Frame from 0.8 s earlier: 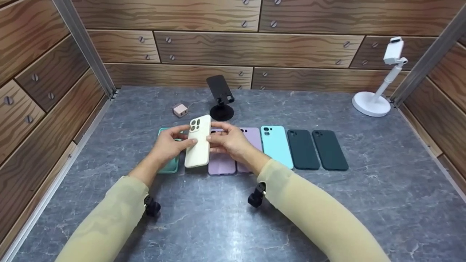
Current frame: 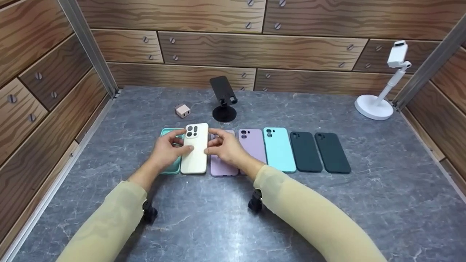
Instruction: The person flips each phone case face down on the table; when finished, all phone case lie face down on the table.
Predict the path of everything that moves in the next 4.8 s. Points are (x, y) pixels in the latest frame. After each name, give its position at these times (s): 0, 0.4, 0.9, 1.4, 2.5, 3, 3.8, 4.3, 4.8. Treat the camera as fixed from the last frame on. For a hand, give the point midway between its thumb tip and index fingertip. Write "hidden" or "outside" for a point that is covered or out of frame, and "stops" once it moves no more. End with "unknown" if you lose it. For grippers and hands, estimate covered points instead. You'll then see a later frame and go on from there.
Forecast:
left hand: (197, 141) (198, 142) (198, 143) (198, 143) (191, 140) (172, 138) (170, 145) stops
right hand: (214, 144) (214, 146) (214, 147) (214, 147) (215, 146) (200, 142) (185, 149) stops

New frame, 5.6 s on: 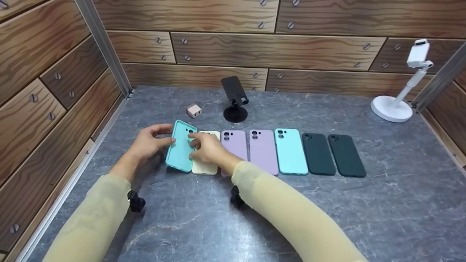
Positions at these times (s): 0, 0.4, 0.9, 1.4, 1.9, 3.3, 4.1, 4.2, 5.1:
turquoise phone case: (182, 146) (183, 145) (186, 143) (192, 144) (194, 144) (182, 140) (178, 145) (178, 145) (178, 149)
left hand: (183, 136) (185, 136) (192, 137) (200, 140) (203, 143) (185, 136) (180, 140) (181, 141) (182, 145)
right hand: (197, 149) (197, 140) (201, 135) (202, 134) (203, 135) (203, 134) (198, 143) (198, 144) (199, 147)

